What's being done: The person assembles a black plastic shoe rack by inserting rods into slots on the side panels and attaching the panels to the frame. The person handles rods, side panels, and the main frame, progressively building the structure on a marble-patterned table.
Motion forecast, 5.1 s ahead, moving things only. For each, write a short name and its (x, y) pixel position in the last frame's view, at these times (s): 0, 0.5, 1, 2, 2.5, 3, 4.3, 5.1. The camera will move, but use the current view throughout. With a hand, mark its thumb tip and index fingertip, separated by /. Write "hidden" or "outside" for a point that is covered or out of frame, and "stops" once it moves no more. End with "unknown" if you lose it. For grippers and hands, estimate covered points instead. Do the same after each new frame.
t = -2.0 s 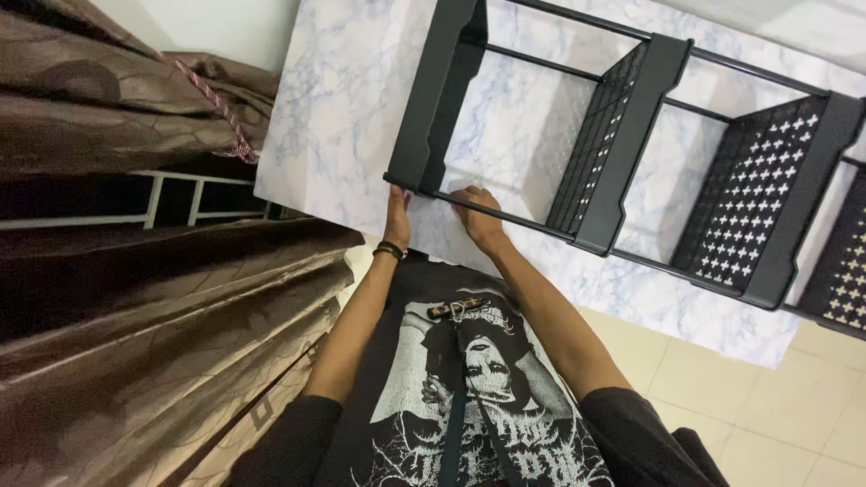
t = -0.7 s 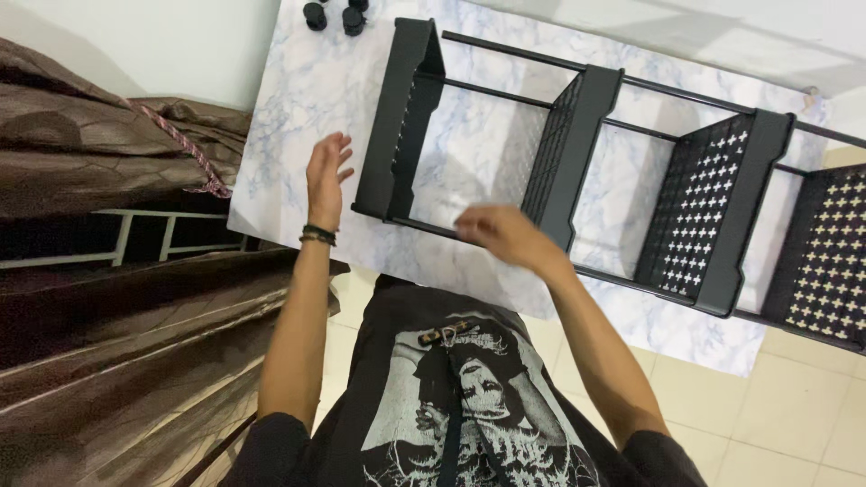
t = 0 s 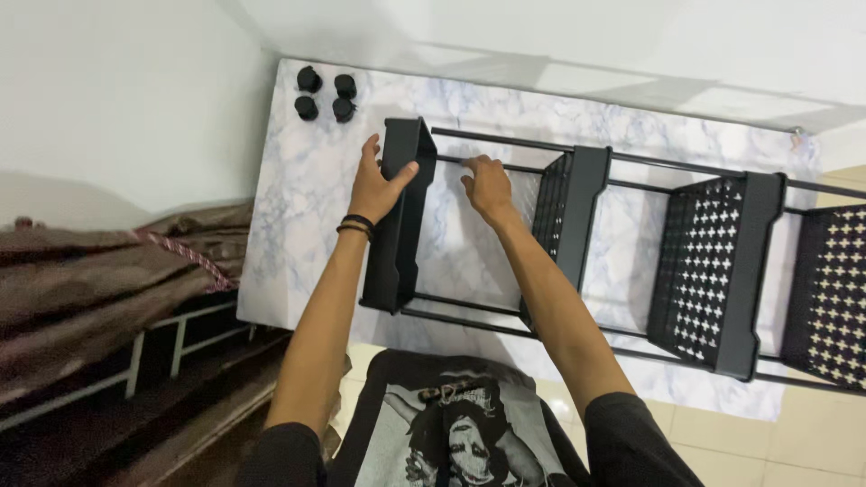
left hand: (414, 168)/(374, 134) (414, 166)/(388, 133) (411, 171)/(389, 137) (412, 173)/(390, 137) (413, 172)/(390, 135) (413, 174)/(388, 138) (424, 179)/(398, 141) (428, 180)/(401, 144)
right hand: (464, 180)/(463, 163) (453, 162)/(450, 150) (453, 156)/(451, 150) (455, 155)/(451, 147) (452, 155)/(450, 150) (461, 172)/(467, 159) (468, 135)/(472, 135) (462, 134)/(466, 135)

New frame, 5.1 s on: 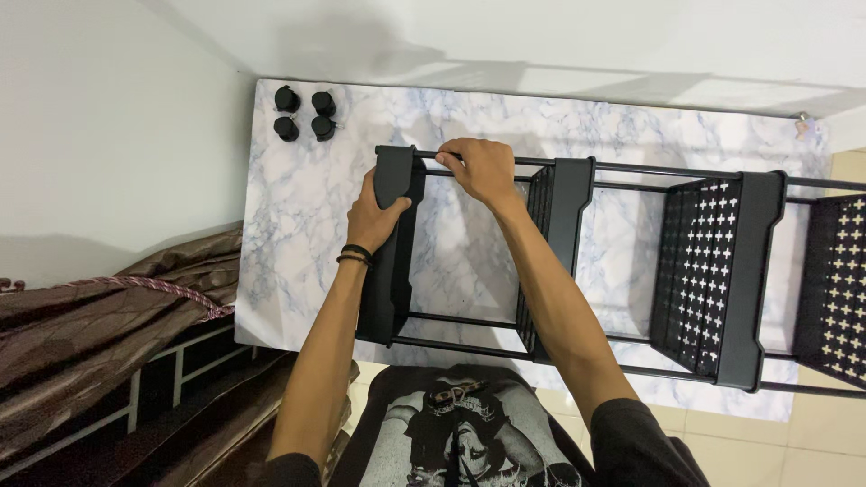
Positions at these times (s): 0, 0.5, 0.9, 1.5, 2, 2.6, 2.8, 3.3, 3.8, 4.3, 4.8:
black rack frame with rods and perforated shelves: (639, 264) (633, 272) (628, 290) (627, 309) (633, 312) (640, 315) (638, 311) (632, 307) (624, 310) (617, 298) (608, 303)
left hand: (407, 203)/(379, 167) (395, 194)/(379, 171) (356, 231)/(365, 211) (359, 301)/(359, 279) (354, 298)/(361, 279) (350, 293)/(361, 281) (351, 293)/(361, 281) (355, 291)/(369, 283) (359, 289)/(363, 277) (360, 292)/(366, 269) (365, 296)/(371, 270)
right hand: (436, 156)/(441, 155) (432, 158)/(442, 147) (449, 263)/(453, 244) (415, 363)/(414, 351) (416, 360)/(416, 354) (416, 361)/(415, 349) (412, 357)/(409, 345) (406, 353)/(406, 344) (405, 351)/(411, 342) (413, 348)/(432, 341) (411, 348)/(442, 353)

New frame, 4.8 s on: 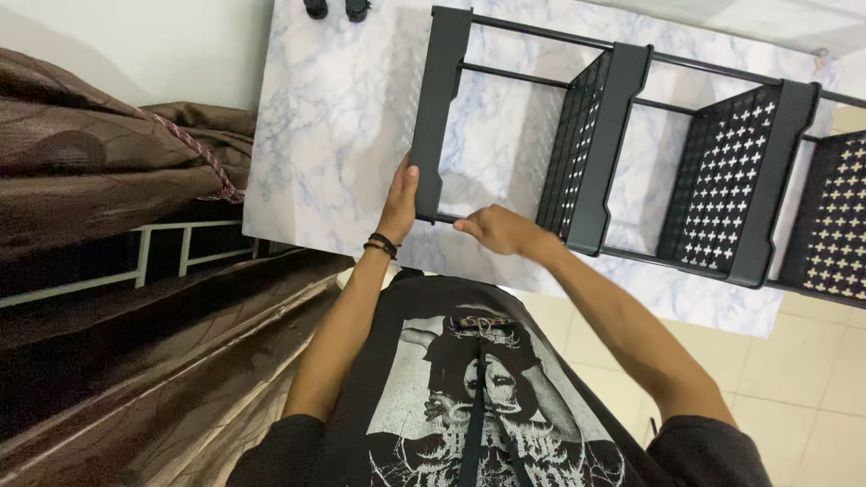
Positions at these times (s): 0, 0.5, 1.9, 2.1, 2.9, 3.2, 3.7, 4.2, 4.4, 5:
black plastic tray panel: (438, 114) (439, 113) (439, 109) (439, 110) (421, 102) (421, 105) (420, 101) (423, 107) (424, 108) (413, 97)
black rack frame with rods and perforated shelves: (666, 169) (658, 168) (662, 160) (668, 152) (659, 129) (664, 116) (661, 120) (665, 118) (661, 119) (658, 130)
left hand: (411, 167)/(412, 150) (412, 167)/(413, 148) (415, 160)/(414, 145) (422, 153)/(420, 139) outside outside outside outside outside (441, 151)/(437, 131)
right hand: (454, 224)/(480, 237) (457, 230)/(482, 231) (459, 214)/(476, 218) (480, 189)/(486, 183) (495, 10)/outside outside outside/(489, 13) outside/(500, 2) outside (647, 177)/(659, 167)

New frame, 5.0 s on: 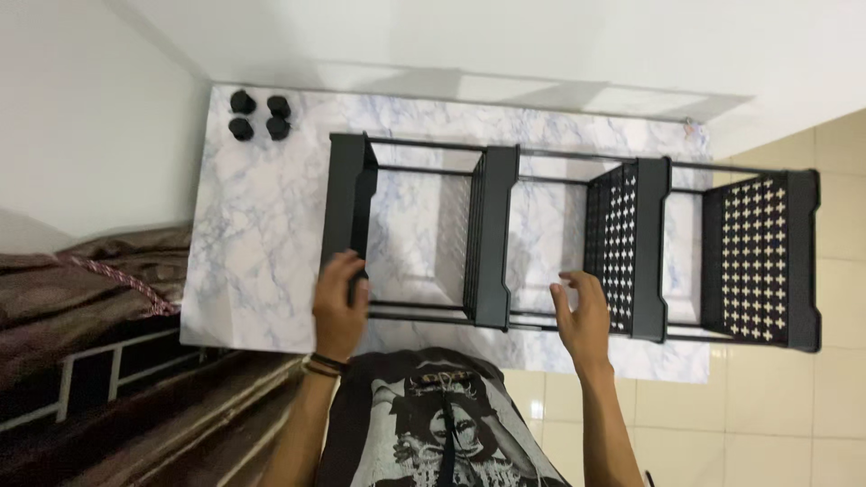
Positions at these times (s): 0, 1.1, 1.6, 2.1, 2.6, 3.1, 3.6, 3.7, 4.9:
black plastic tray panel: (349, 221) (349, 221) (328, 219) (318, 233) (318, 242) (314, 207) (328, 165) (328, 163) (374, 152)
black rack frame with rods and perforated shelves: (558, 243) (553, 241) (555, 242) (565, 262) (578, 267) (573, 233) (582, 195) (584, 190) (596, 218)
left hand: (364, 283)/(359, 264) (465, 354)/(438, 308) (467, 327)/(457, 307) (476, 318)/(463, 285) (495, 289)/(480, 263) (500, 240)/(476, 248) (515, 168)/(485, 184) (516, 165)/(487, 175) (327, 159)/(336, 131)
right hand: (555, 287)/(565, 276) (586, 336)/(628, 324) (596, 331)/(624, 324) (631, 319)/(664, 315) (670, 288)/(698, 285) (668, 235)/(696, 234) (675, 181)/(700, 184) (675, 172)/(706, 176) (391, 227)/(412, 223)

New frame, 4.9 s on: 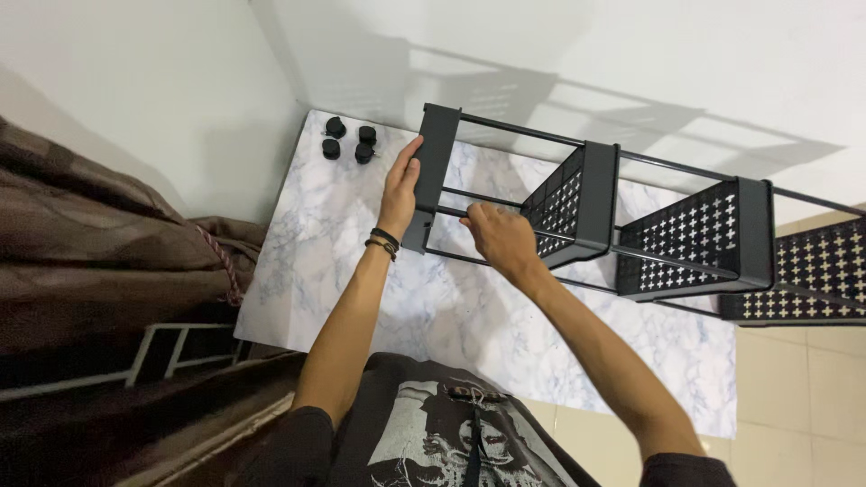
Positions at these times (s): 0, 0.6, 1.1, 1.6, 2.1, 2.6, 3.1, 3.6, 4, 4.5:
black plastic tray panel: (432, 176) (443, 176) (446, 176) (425, 178) (406, 182) (406, 176) (398, 182) (399, 205) stops
black rack frame with rods and perforated shelves: (643, 223) (634, 225) (632, 218) (632, 218) (648, 231) (637, 224) (630, 223) (606, 230) (600, 227) (599, 221)
left hand: (415, 160)/(422, 141) (424, 168)/(427, 147) (430, 166)/(432, 144) (411, 234)/(399, 205) (434, 247)/(400, 227) (424, 241)/(404, 222) (414, 206)/(396, 188) (418, 197)/(398, 188) (419, 197)/(398, 191) (419, 197)/(398, 196)
right hand: (461, 222)/(479, 221) (458, 217)/(496, 231) (473, 201)/(483, 212) (580, 276)/(602, 270) (650, 283)/(709, 294) (671, 280)/(709, 282) (687, 256)/(715, 261) (660, 244)/(684, 247) (650, 244)/(670, 245) (649, 234)/(670, 235)

